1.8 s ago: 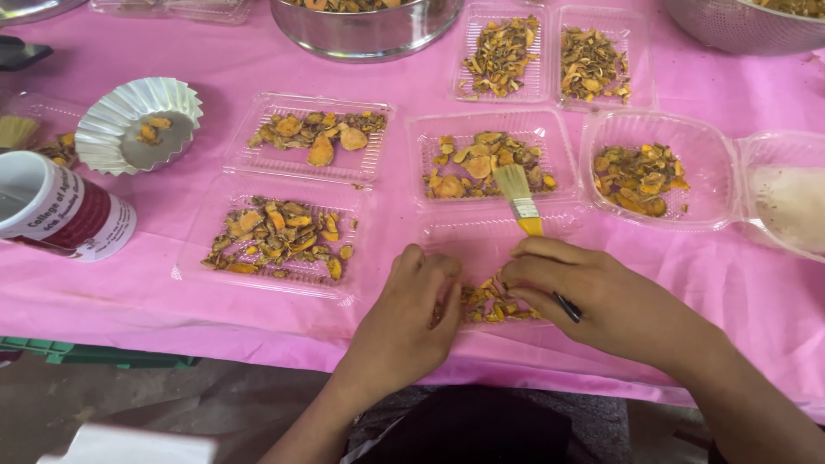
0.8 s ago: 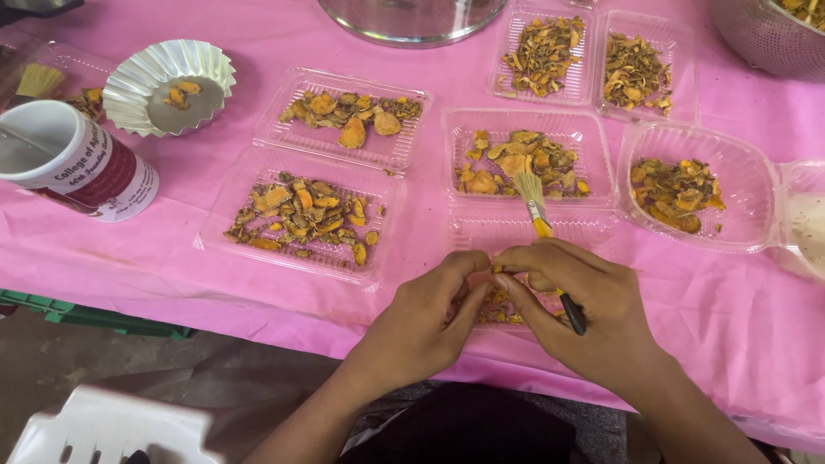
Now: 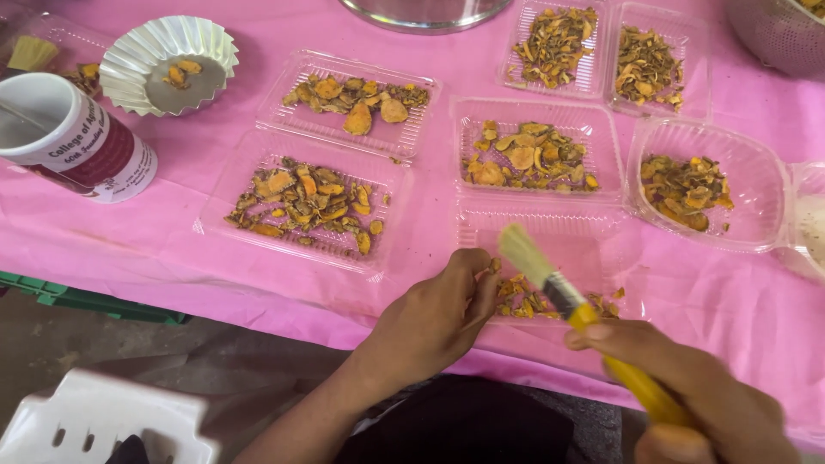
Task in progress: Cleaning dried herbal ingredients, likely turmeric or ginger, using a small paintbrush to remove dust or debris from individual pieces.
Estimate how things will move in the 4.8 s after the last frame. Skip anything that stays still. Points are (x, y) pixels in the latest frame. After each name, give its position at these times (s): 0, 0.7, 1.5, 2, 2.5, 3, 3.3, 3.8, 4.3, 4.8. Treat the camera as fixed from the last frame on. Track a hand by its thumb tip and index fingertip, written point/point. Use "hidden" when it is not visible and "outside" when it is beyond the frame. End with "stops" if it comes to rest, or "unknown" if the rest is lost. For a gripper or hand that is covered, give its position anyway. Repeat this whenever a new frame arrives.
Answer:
yellow-handled paintbrush: (598, 333) (581, 335) (565, 347) (559, 283) (791, 152) (572, 225) (546, 229) (582, 245) (621, 253) (622, 261)
small dried turmeric piece: (494, 266) (488, 266) (480, 267) (508, 284) hidden hidden hidden hidden hidden hidden
left hand: (495, 291)/(484, 272) (490, 297)/(484, 282) (475, 274)/(481, 290) (491, 293)/(477, 312) (483, 286)/(490, 282) (481, 275)/(483, 280) (484, 277)/(487, 278) (485, 284)/(493, 280) (534, 286)/(539, 287) (546, 285)/(548, 293)
right hand: (646, 411)/(584, 345) (657, 391)/(580, 329) (616, 409)/(572, 348) (536, 330)/(538, 295) (721, 181)/(741, 202) (561, 295)/(524, 273) (531, 294)/(520, 296) (553, 318)/(530, 297) (569, 292)/(562, 279) (555, 299)/(571, 285)

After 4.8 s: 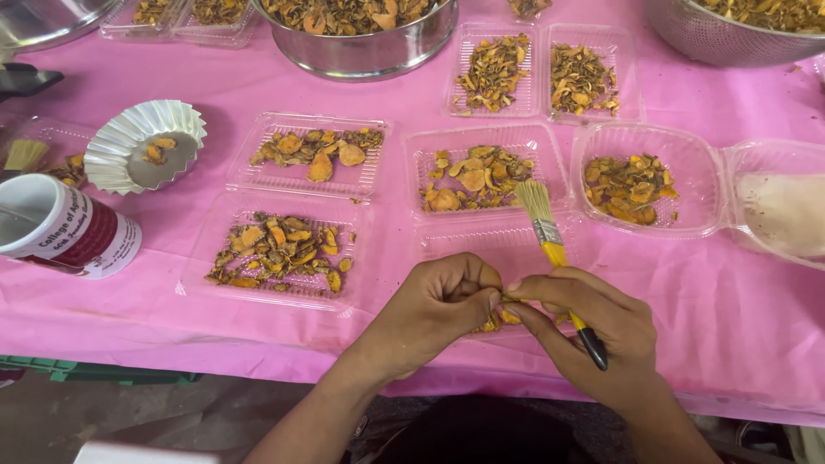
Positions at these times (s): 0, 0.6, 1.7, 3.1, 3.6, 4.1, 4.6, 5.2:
yellow-handled paintbrush: (559, 264) (562, 270) (588, 367) (542, 270) (743, 103) (524, 255) (516, 252) (542, 252)
left hand: (500, 296)/(501, 304) (502, 302)/(495, 322) (495, 294)/(483, 321) (494, 307)/(488, 331) (450, 291)/(451, 296) (447, 288)/(452, 292) (452, 288)/(454, 295) (500, 311)/(502, 310)
right hand: (507, 308)/(517, 293) (528, 319)/(526, 300) (648, 421)/(605, 363) (501, 316)/(503, 296) (677, 150)/(678, 140) (523, 325)/(500, 318) (512, 320)/(496, 310) (514, 308)/(509, 308)

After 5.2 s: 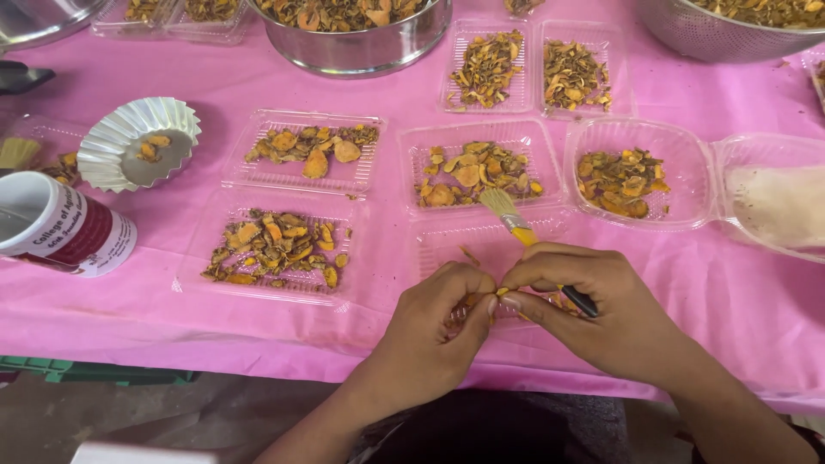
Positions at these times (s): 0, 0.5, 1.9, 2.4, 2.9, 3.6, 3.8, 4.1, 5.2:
yellow-handled paintbrush: (534, 245) (586, 284) (561, 311) (554, 243) (542, 240) (573, 336) (559, 342) (565, 312) (579, 244)
oval dried turmeric slice: (503, 293) (479, 262) (470, 233) (478, 249) (506, 255) (480, 244) (477, 241) (474, 236) hidden
left hand: (492, 304)/(495, 302) (472, 277)/(474, 278) (468, 241)/(473, 251) (473, 254)/(474, 265) (489, 270)/(499, 272) (473, 265)/(475, 264) (475, 266)/(475, 264) (465, 256)/(472, 254) (444, 285)/(457, 275)
right hand: (506, 301)/(502, 301) (633, 327)/(602, 278) (574, 314)/(557, 292) (527, 278)/(520, 255) (517, 268)/(514, 255) (595, 359)/(567, 323) (573, 335)/(545, 356) (586, 310)/(556, 301) (577, 302)/(537, 289)

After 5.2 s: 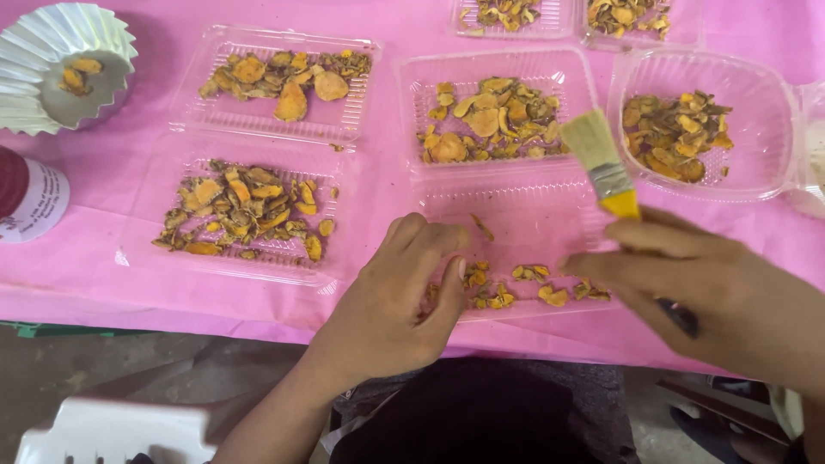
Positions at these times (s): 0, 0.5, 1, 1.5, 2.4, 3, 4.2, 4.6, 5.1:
yellow-handled paintbrush: (628, 217) (583, 219) (564, 242) (577, 256) (548, 348) (510, 278) (519, 374) (543, 376) (550, 378)
orange dried turmeric slice: (553, 295) (525, 283) (495, 269) (461, 250) (457, 243) (477, 267) hidden (457, 248) (453, 258)
left hand: (459, 268)/(475, 256) (466, 270)/(471, 266) (483, 287)/(484, 286) (451, 263)/(438, 282) (455, 261)/(438, 281) (457, 277)/(470, 277) (448, 266)/(441, 275) (449, 262)/(434, 275) (446, 268)/(435, 283)
right hand: (615, 286)/(570, 270) (566, 288)/(539, 276) (522, 293)/(514, 284) (574, 325)/(558, 235) (590, 370)/(549, 354) (491, 276)/(483, 279) (536, 382)/(515, 346) (528, 369)/(511, 347) (534, 388)/(511, 371)

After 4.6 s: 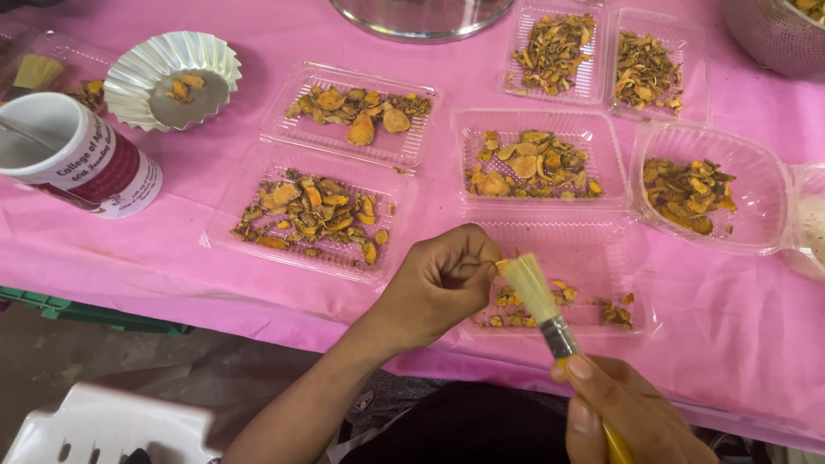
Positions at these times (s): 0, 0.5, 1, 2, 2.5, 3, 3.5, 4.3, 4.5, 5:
yellow-handled paintbrush: (579, 380) (587, 379) (634, 272) (615, 267) (576, 275) (583, 372) (576, 360) (558, 279) (558, 278) (597, 380)
left hand: (500, 276)/(489, 285) (499, 280)/(488, 292) (506, 291)/(513, 285) (507, 290)/(512, 292) (509, 297)/(502, 308) (501, 288)/(492, 301) (502, 284)/(493, 299) (511, 300)/(505, 306) (515, 301)/(497, 307) (497, 293)/(484, 300)
right hand: (565, 375)/(553, 352) (573, 387)/(552, 371) (584, 293)/(573, 288) (569, 309)/(560, 303) (538, 315)/(525, 298) (618, 388)/(578, 355) (577, 358)/(558, 368) (536, 304)/(524, 291) (533, 294)/(525, 286) (597, 392)/(580, 350)

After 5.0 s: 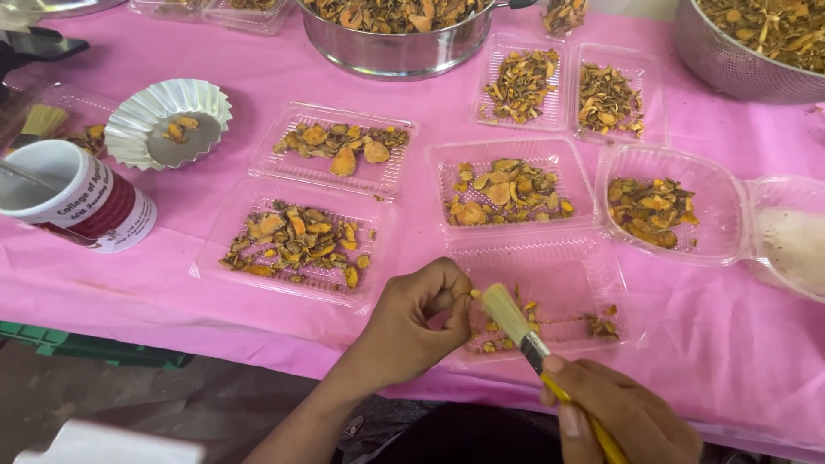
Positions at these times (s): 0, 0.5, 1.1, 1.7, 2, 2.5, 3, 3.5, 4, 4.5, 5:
yellow-handled paintbrush: (565, 389) (575, 327) (733, 182) (650, 261) (623, 278) (606, 283) (558, 265) (576, 274) (544, 372) (529, 366) (528, 372)
small dried turmeric piece: hidden hidden hidden hidden hidden hidden (498, 302) (480, 288) (475, 281) hidden hidden
left hand: (472, 309)/(458, 316) (468, 313)/(457, 321) (478, 306)/(480, 289) (458, 314)/(481, 293) (449, 315)/(478, 291) (451, 311)/(476, 292) (488, 310)/(490, 319) (478, 305)/(460, 318) (479, 298)/(470, 312) (478, 302)/(480, 312) (476, 301)/(464, 315)
right hand: (566, 401)/(547, 360) (540, 360)/(533, 326) (690, 188)/(687, 191) (634, 314)/(586, 303) (646, 333)/(578, 332) (608, 335)/(556, 329) (521, 316)/(504, 297) (544, 308)/(523, 274) (572, 389)/(537, 353) (554, 397)/(522, 354) (552, 409)/(519, 359)

